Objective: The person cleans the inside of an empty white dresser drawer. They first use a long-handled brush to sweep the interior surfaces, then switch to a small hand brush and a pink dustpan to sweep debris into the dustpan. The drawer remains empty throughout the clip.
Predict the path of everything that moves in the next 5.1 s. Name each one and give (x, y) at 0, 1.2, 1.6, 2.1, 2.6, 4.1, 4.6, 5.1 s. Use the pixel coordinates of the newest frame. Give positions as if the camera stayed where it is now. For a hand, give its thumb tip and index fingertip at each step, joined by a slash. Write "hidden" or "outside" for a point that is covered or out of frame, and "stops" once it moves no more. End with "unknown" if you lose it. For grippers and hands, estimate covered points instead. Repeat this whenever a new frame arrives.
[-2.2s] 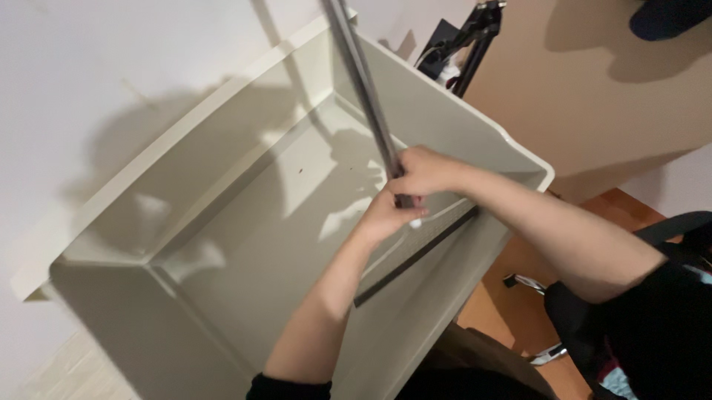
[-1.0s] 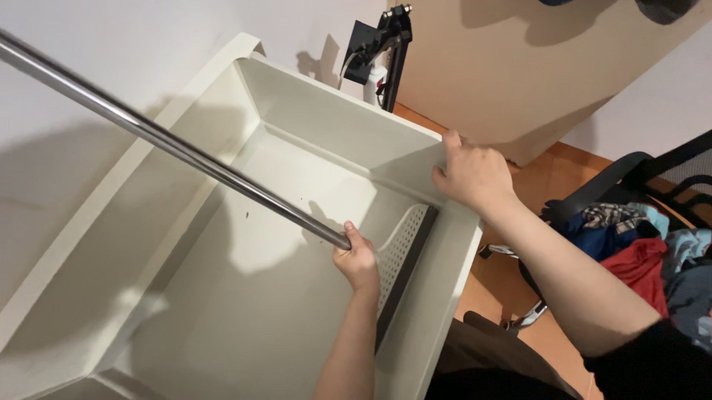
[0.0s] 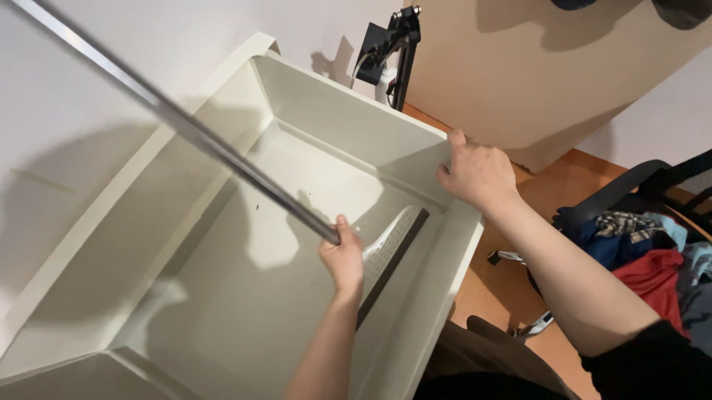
long-handled squeegee broom with metal pole and white head: (291, 206) (331, 199) (322, 197) (327, 203) (269, 188) (249, 190) (246, 156) (258, 156)
left hand: (340, 218)/(351, 238) (376, 225)/(384, 241) (365, 216)/(374, 232) (369, 219)/(379, 236) (316, 198)/(324, 211) (297, 202)/(307, 216) (282, 172)/(287, 188) (305, 198)/(287, 182)
right hand: (444, 170)/(462, 143) (443, 171)/(459, 145) (444, 169)/(460, 146) (444, 169)/(462, 139) (448, 170)/(466, 142) (436, 178)/(454, 149) (420, 179)/(437, 140) (348, 128)/(350, 86)

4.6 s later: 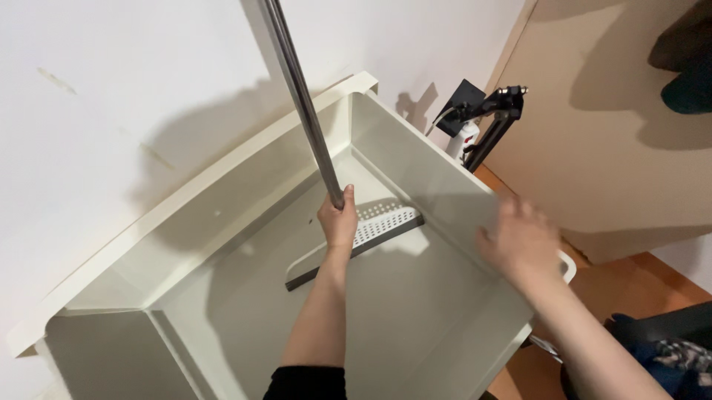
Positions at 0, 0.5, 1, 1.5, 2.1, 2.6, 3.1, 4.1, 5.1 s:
long-handled squeegee broom with metal pole and white head: (325, 164) (335, 168) (346, 207) (340, 188) (320, 155) (307, 149) (303, 142) (322, 152) (352, 153)
left hand: (351, 187)/(350, 203) (364, 217)/(352, 198) (387, 254)/(374, 236) (375, 235)/(363, 217) (348, 198)/(339, 187) (336, 191)/(322, 179) (329, 184)/(314, 172) (368, 176)/(348, 171) (398, 169)/(385, 167)
right hand: (480, 233)/(508, 201) (425, 166)/(438, 129) (429, 163)/(443, 125) stops

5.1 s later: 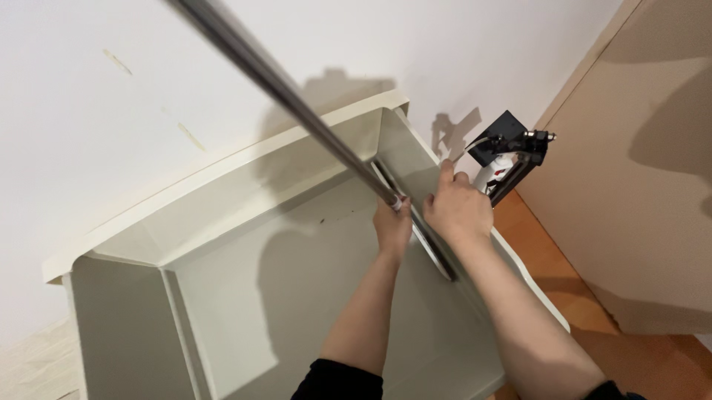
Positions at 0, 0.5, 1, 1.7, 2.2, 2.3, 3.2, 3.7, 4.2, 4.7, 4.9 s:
long-handled squeegee broom with metal pole and white head: (362, 171) (354, 174) (354, 172) (338, 183) (309, 196) (299, 205) (240, 232) (329, 201) (372, 272) (372, 264) (369, 263)
left hand: (404, 197)/(392, 191) (404, 204)/(400, 204) (404, 208)/(399, 210) (390, 216)/(385, 220) (362, 234)/(360, 240) (356, 237)/(353, 240) (313, 256)/(311, 251) (297, 250)/(300, 234) (308, 236)/(315, 220) (308, 225)/(314, 215) (306, 228)/(315, 214)

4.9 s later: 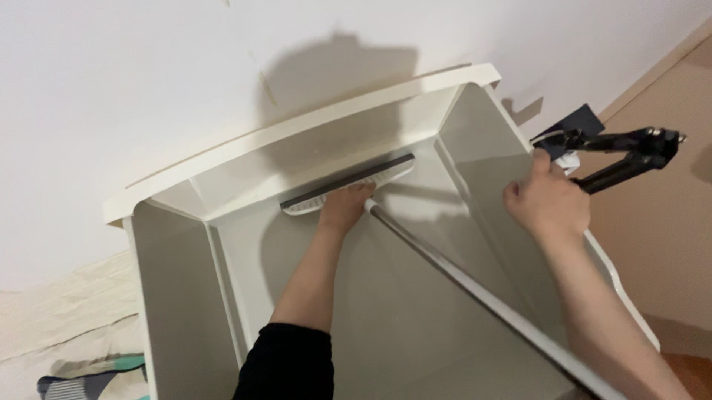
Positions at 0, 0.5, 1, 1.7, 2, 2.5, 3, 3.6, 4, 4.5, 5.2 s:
long-handled squeegee broom with metal pole and white head: (418, 246) (424, 248) (430, 259) (434, 209) (427, 227) (430, 205) (424, 234) (424, 228) (423, 236) (417, 232) (432, 226)
left hand: (360, 198)/(372, 186) (363, 215)/(377, 196) (371, 212)/(386, 191) (371, 190)/(381, 173) (371, 194)/(379, 176) (371, 188)/(378, 180) (364, 198)/(374, 183) (366, 197)/(374, 182) (366, 209)/(377, 190) (359, 196)/(368, 183) (370, 225)/(376, 210)

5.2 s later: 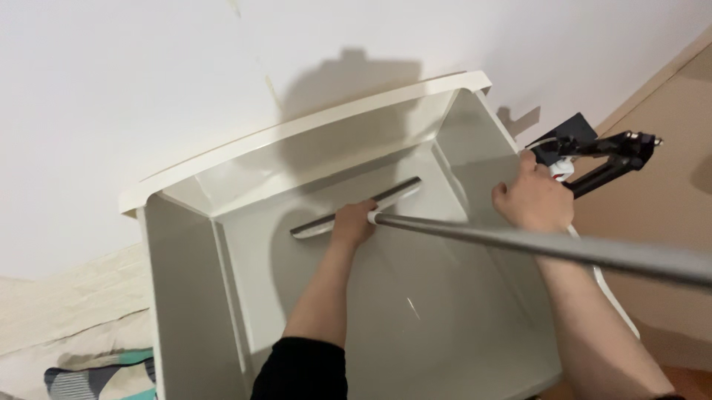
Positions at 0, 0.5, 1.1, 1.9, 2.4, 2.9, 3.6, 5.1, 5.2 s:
long-handled squeegee broom with metal pole and white head: (428, 227) (395, 189) (438, 212) (412, 160) (402, 167) (412, 176) (522, 183) (519, 189) (515, 185)
left hand: (369, 224)/(375, 210) (342, 215)/(343, 207) (380, 231)/(379, 224) (374, 206)/(377, 194) (337, 214)/(331, 191) (318, 215)/(318, 231) (401, 199)/(399, 198) (344, 154)/(347, 165) (353, 172)/(357, 183)
right hand: (502, 188)/(531, 158) (497, 191)/(527, 165) (493, 191)/(525, 163) (423, 202)/(427, 146) (361, 197)/(363, 197) (417, 161)/(415, 161) (573, 180)/(551, 176) (565, 189)/(547, 183) (563, 185)/(545, 179)

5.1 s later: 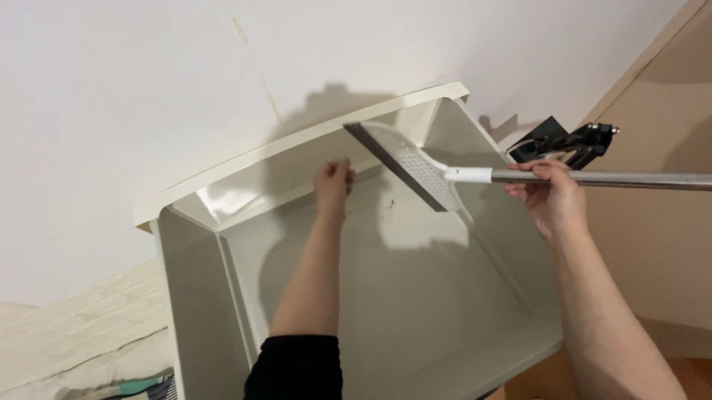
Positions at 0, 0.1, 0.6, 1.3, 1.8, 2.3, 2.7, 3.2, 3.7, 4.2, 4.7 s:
long-handled squeegee broom with metal pole and white head: (501, 176) (497, 172) (486, 178) (482, 168) (493, 160) (485, 177) (481, 185) (494, 157) (527, 175) (640, 275) outside
left hand: (345, 160)/(348, 170) (354, 178)/(358, 188) (317, 137)/(336, 125) (374, 190)/(383, 188) (376, 216)/(375, 227) (382, 208)/(372, 185) (298, 170)/(306, 150) (370, 201)/(374, 195) (366, 244)/(364, 235) (452, 229)/(434, 195) outside
right hand: (540, 171)/(524, 168) (537, 168)/(521, 165) (527, 172)/(512, 169) (525, 160)/(508, 161) (537, 157)/(523, 156) (524, 170)/(510, 166) (518, 174)/(506, 171) (546, 148)/(524, 148) (581, 177)/(561, 171) (707, 299)/(686, 295) outside

